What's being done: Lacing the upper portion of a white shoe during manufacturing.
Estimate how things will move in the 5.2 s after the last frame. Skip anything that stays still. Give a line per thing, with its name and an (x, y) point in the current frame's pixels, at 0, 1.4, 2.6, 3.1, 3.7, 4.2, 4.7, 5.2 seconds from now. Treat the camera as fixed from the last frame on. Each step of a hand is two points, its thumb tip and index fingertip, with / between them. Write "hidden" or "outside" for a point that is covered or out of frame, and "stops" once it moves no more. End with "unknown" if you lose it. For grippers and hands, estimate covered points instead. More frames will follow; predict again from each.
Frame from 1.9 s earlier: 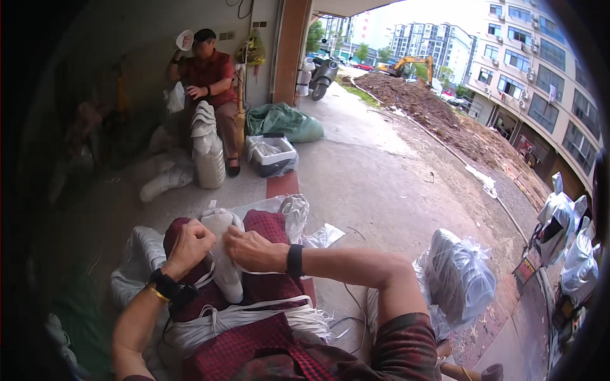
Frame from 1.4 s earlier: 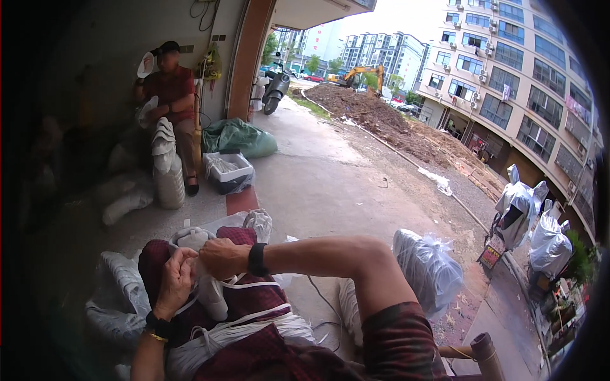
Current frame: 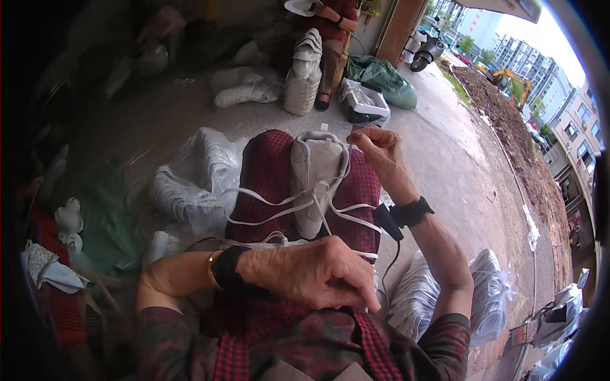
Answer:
white shoelace: (315, 195) hidden hidden hidden (304, 165) (321, 159) (330, 161) (326, 163)
white shoe: (315, 181) (312, 188) (313, 183) (311, 185) (303, 186) (311, 186) stops
right hand: (357, 136)/(351, 144) (334, 176)/(327, 167) (333, 205)/(335, 199) (332, 152)/(329, 147) (303, 114)/(297, 108) (313, 88)/(308, 93) (342, 85)/(332, 106) (343, 88)/(331, 108)

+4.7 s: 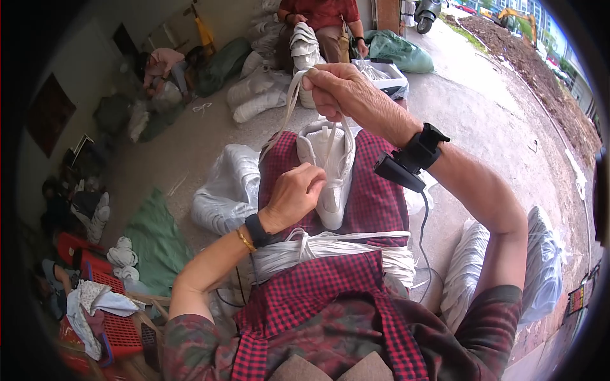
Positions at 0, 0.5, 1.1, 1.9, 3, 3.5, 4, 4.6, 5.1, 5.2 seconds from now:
white shoelace: (331, 148) (328, 150) (302, 110) (327, 174) (334, 176) (339, 171) (279, 197) (330, 177) stops
left hand: (323, 183)/(318, 179) (315, 184)/(313, 178) (331, 172)/(326, 166) (204, 145)/(210, 145) (229, 165)/(232, 162) unknown
right hand: (308, 71)/(308, 95) (307, 74)/(306, 98) (323, 64)/(306, 101) (486, 66)/(474, 64) (425, 158)/(423, 155) (590, 173)/(592, 164) (564, 155)/(562, 146) (357, 166)/(353, 166) (354, 172)/(355, 171) (353, 174)/(357, 171)

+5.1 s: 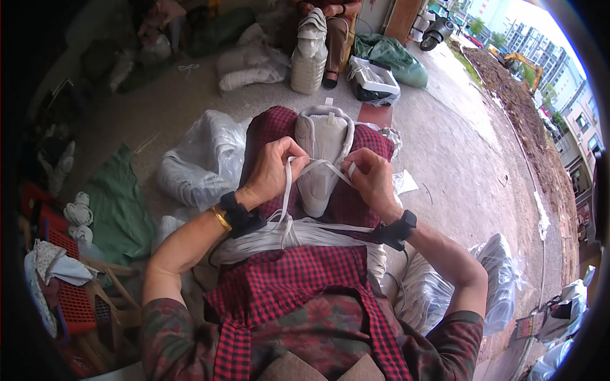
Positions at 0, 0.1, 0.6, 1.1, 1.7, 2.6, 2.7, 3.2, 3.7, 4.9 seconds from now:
white shoelace: (321, 162) (320, 162) (320, 164) (323, 162) (292, 172) (291, 179) (290, 179) (295, 176) (285, 172) (327, 169)
left hand: (304, 159)/(300, 159) (303, 160)/(298, 159) (304, 163)/(301, 160) (304, 160)/(303, 156) (292, 159)/(294, 157) (298, 167)/(297, 161) (295, 168)/(293, 164) (294, 168)/(296, 162) (292, 159)/(287, 151) (327, 149)/(329, 147)
right hand: (345, 163)/(346, 163) (343, 166)/(347, 163) (344, 165)/(350, 153) (346, 165)/(351, 155) (336, 160)/(333, 148) (321, 148)/(318, 146) (309, 156)/(304, 148) (301, 149)/(300, 144) (296, 143)/(294, 138) (366, 158)/(368, 156)

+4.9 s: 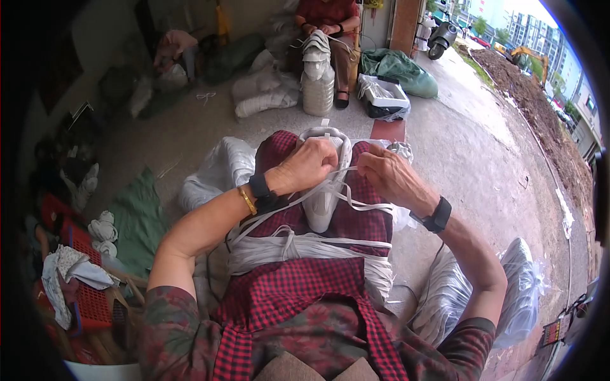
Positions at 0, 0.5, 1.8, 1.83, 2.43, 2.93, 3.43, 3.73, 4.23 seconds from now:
white shoelace: (332, 186) (327, 188) (328, 179) (328, 178) (331, 177) (338, 173) (333, 177) (340, 175) (333, 175)
left hand: (330, 166)/(331, 164) (326, 177)/(330, 175) (212, 128)/(214, 114) (227, 133)/(229, 119) (308, 180)/(288, 181) (307, 191)/(309, 175) (304, 185)/(302, 179) (305, 165)/(303, 159) (281, 156)/(272, 159)
right hand: (364, 171)/(367, 169) (340, 181)/(340, 157) (463, 162)/(464, 142) (452, 161)/(452, 142) (355, 174)/(361, 176) (405, 150)/(411, 153) (355, 218)/(353, 207) (366, 181)/(372, 181) (359, 187)/(363, 182)

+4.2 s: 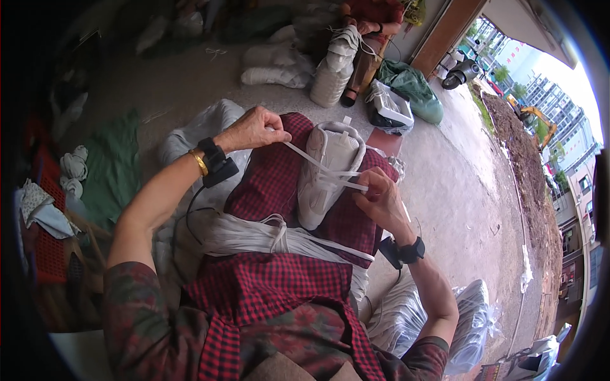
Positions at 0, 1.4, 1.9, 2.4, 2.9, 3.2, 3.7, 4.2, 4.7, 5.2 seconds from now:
white shoelace: (332, 173) (322, 170) (325, 172) (332, 173) (345, 192) (330, 176) (324, 174) (323, 174) (325, 174) (327, 179)
left hand: (286, 138)/(275, 139) (293, 144)/(285, 146) (305, 165)/(310, 155) (146, 72)/(149, 65) unknown
right hand: (358, 195)/(363, 191) (349, 185)/(345, 171) (366, 187)/(367, 181) (496, 201)/(496, 194) (569, 247)/(571, 242) (504, 214)/(509, 205) (353, 188)/(355, 186) (345, 182)/(353, 180) (346, 180)/(355, 180) (349, 185)/(355, 170)

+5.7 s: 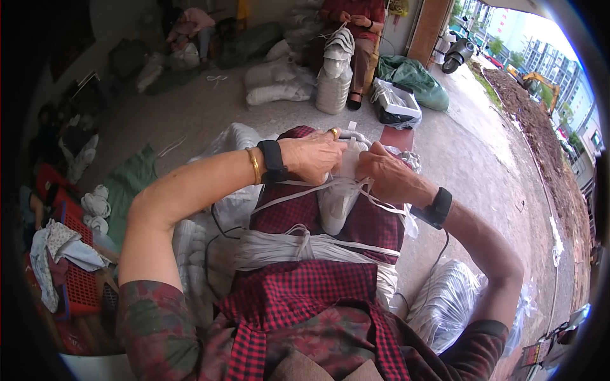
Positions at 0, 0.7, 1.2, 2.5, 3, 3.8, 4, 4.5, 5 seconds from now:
white shoelace: (343, 182) (348, 181) (349, 167) (344, 175) (344, 176) (342, 171) (344, 172) (352, 176) (343, 172)
left hand: (318, 172)/(327, 173) (365, 150)/(360, 155) (356, 140)/(362, 156) (182, 99)/(179, 93) (320, 171)/(315, 172) (302, 160)/(303, 157) (264, 150)/(269, 145) (104, 101)/(107, 90) (157, 103)/(158, 94)
right hand: (372, 182)/(364, 182) (376, 133)/(364, 148) (353, 179)/(354, 181) (467, 167)/(470, 164) (368, 177)/(373, 178) (385, 180)/(384, 173) (417, 178)/(412, 170) (576, 180)/(577, 166) (457, 179)/(455, 175)

